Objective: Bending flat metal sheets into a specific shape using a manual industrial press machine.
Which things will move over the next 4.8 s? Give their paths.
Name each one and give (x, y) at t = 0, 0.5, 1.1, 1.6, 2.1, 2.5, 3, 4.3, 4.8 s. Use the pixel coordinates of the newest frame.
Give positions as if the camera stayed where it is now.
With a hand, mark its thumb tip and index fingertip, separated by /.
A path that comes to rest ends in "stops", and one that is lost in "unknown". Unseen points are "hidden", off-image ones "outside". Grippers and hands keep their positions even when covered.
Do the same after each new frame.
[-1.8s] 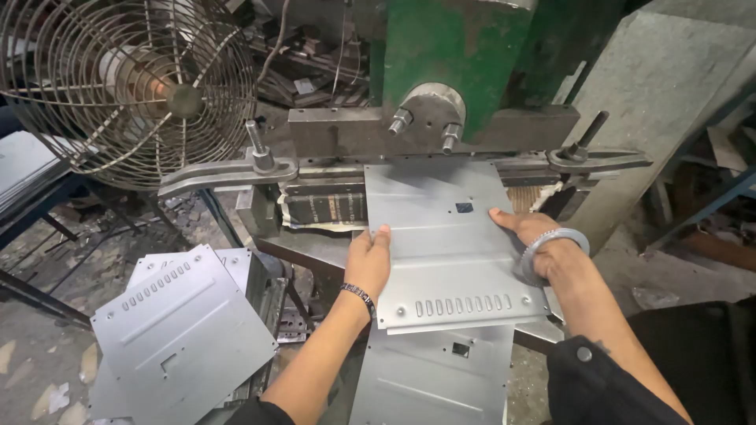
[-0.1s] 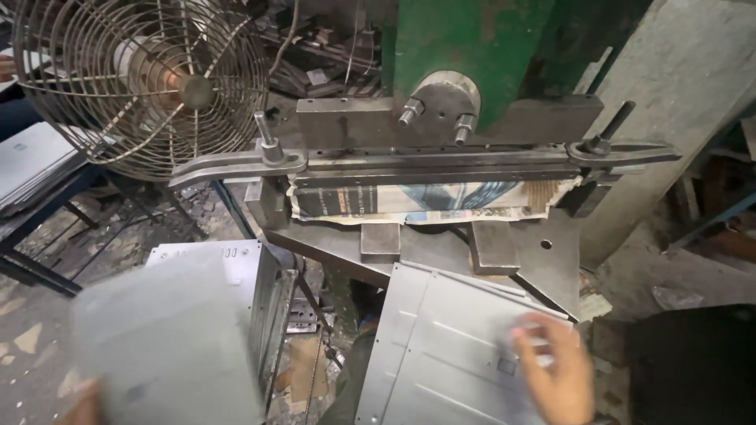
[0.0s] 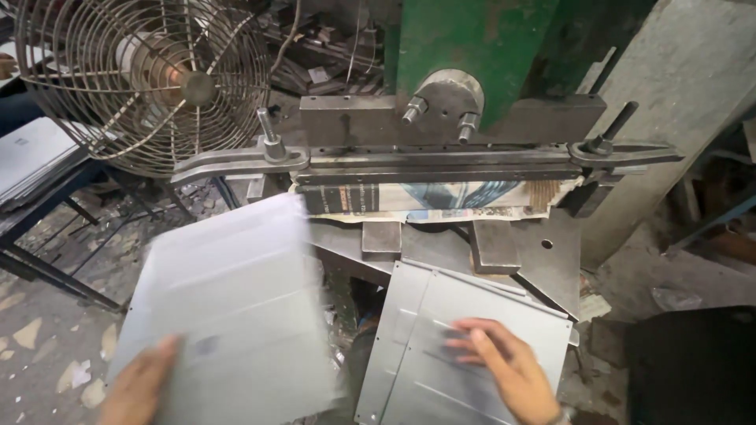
grey vented metal sheet: (230, 325) (467, 245) (468, 243) (467, 250) (466, 294) (467, 239) (466, 239) (463, 351) (452, 347)
left hand: (163, 348)/(175, 343) (405, 228)/(411, 236) (405, 229)/(410, 236) (400, 255)/(402, 258) (395, 296)/(391, 264) (401, 230)/(408, 236) (402, 228)/(412, 232) (392, 342)/(360, 311) (395, 327)/(401, 330)
right hand: (478, 335)/(459, 326) (524, 233)/(518, 238) (522, 233)/(517, 239) (530, 227)/(559, 218) (460, 272)/(475, 259) (522, 200)/(519, 204) (518, 196)/(517, 199) (557, 358)/(605, 361) (517, 349)/(518, 348)

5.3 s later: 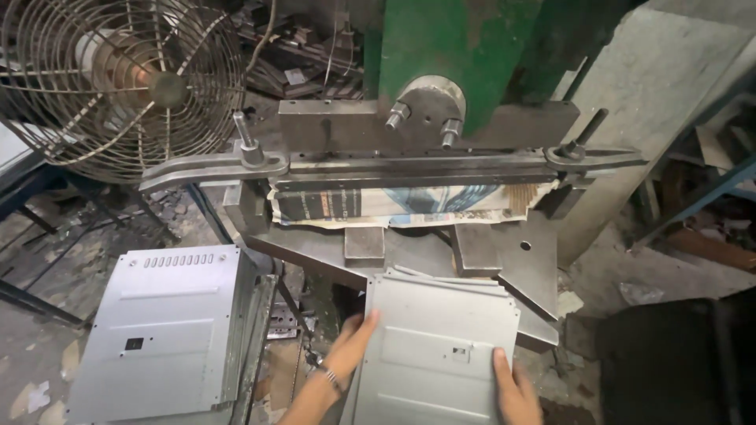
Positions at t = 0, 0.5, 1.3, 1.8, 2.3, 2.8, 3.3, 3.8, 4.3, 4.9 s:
grey vented metal sheet: (435, 360) (429, 365) (411, 360) (422, 369) (440, 383) stops
grey vented metal sheet: (161, 331) (161, 331) (161, 331) (169, 361) (175, 372) (436, 247) (449, 247) (448, 281) (417, 305) (445, 243)
left hand: (383, 317)/(368, 317) (386, 316)/(384, 316) (305, 282)/(310, 295) (127, 397)/(56, 421) outside (385, 253)/(394, 255) (383, 252)/(395, 260) (402, 368)/(401, 330) (348, 261)/(307, 231) (376, 225)/(385, 236)
right hand: (496, 353)/(497, 354) (489, 356)/(485, 369) (487, 365)/(491, 380) unknown

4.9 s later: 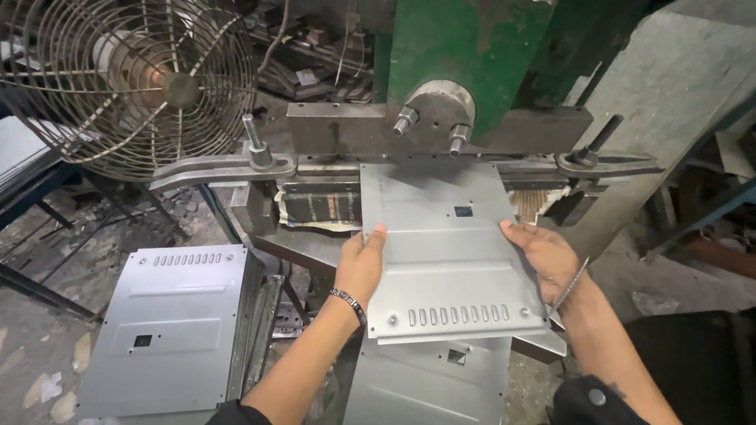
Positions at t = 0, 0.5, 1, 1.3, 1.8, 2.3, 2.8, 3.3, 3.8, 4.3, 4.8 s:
grey vented metal sheet: (446, 248) (447, 248) (444, 258) (432, 361) stops
grey vented metal sheet: (169, 329) (169, 329) (169, 329) (169, 329) (174, 340) (148, 369) (447, 254) (456, 255) (437, 309) (424, 353) (448, 253)
left hand: (380, 228)/(389, 238) (379, 228)/(386, 236) (378, 251)/(376, 248) (318, 287)/(320, 280) (168, 338)/(112, 344) (121, 396)/(120, 371) (379, 247)/(387, 246) (390, 243)/(395, 248) (389, 367)/(382, 342) (362, 310)/(334, 256) (382, 254)/(392, 272)
right hand: (505, 226)/(491, 233) (503, 227)/(493, 233) (514, 250)/(506, 250) (547, 311)/(542, 311) (537, 368)/(560, 369) (470, 365)/(510, 359) (502, 240)/(498, 247) (509, 237)/(506, 243) (447, 306)/(445, 231) (468, 338)/(476, 343) (507, 233)/(498, 241)

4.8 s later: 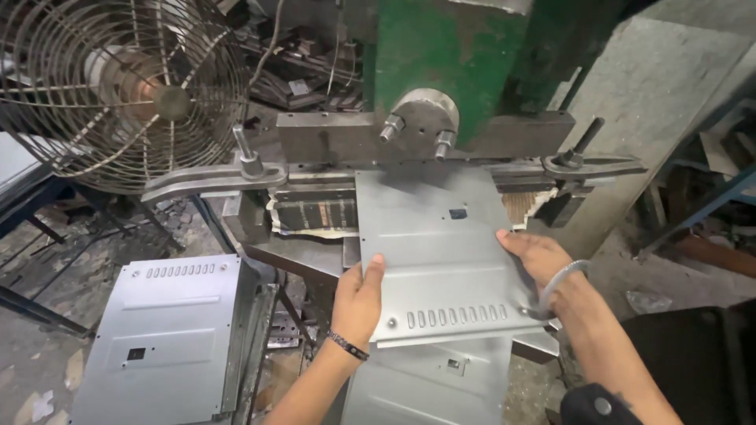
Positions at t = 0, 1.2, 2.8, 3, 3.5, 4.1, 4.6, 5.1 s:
grey vented metal sheet: (443, 254) (421, 361) stops
grey vented metal sheet: (162, 340) (162, 340) outside (128, 392) (428, 255) (442, 254) (437, 255) (396, 367)
left hand: (379, 257)/(390, 275) (309, 306)/(317, 294) (177, 402)/(132, 391) (200, 390)/(189, 357) (376, 251)/(384, 253) (378, 249)/(387, 248) (399, 317)/(396, 292) (338, 325)/(349, 293)
right hand: (503, 234)/(494, 242) (533, 318)/(535, 315) (517, 376)/(510, 375) (467, 354)/(457, 355) (497, 252)/(491, 257) (500, 249)/(490, 257) (505, 249)/(520, 233) (438, 373)/(446, 348)

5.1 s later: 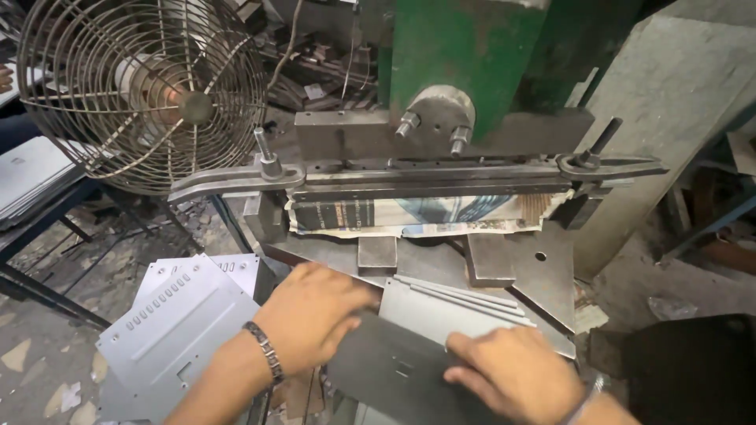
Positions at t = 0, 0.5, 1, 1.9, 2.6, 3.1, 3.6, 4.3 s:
grey vented metal sheet: (413, 368) (455, 254) (457, 252) (439, 378) (439, 378) (439, 378) (439, 378) hidden
grey vented metal sheet: (183, 336) (183, 336) (183, 336) (183, 336) (208, 329) (466, 255) (469, 253) (441, 307)
left hand: (355, 326)/(366, 295) (393, 257)/(397, 252) (397, 251)/(402, 248) (345, 299)/(323, 281) (138, 390)/(141, 351) (403, 240)/(411, 247) (403, 244)/(412, 245) (380, 259)/(326, 220)
right hand: (454, 377)/(463, 352) (515, 238)/(499, 242) (515, 236)/(500, 244) (547, 301)/(545, 298) (488, 315)/(471, 320) (520, 239)/(511, 247) (521, 239)/(517, 246) (488, 273)/(480, 272)

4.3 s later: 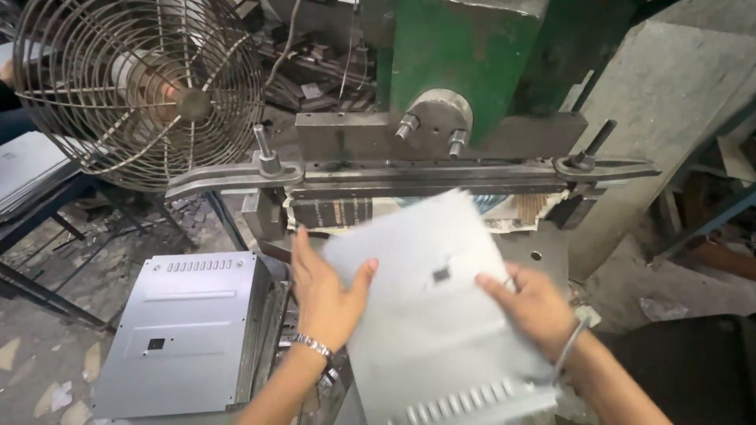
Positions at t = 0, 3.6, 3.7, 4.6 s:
grey vented metal sheet: (435, 313) (448, 389) stops
grey vented metal sheet: (180, 333) (167, 384) (214, 339) (453, 266)
left hand: (374, 265)/(320, 226) outside (155, 407)/(147, 409) (399, 266)/(408, 266)

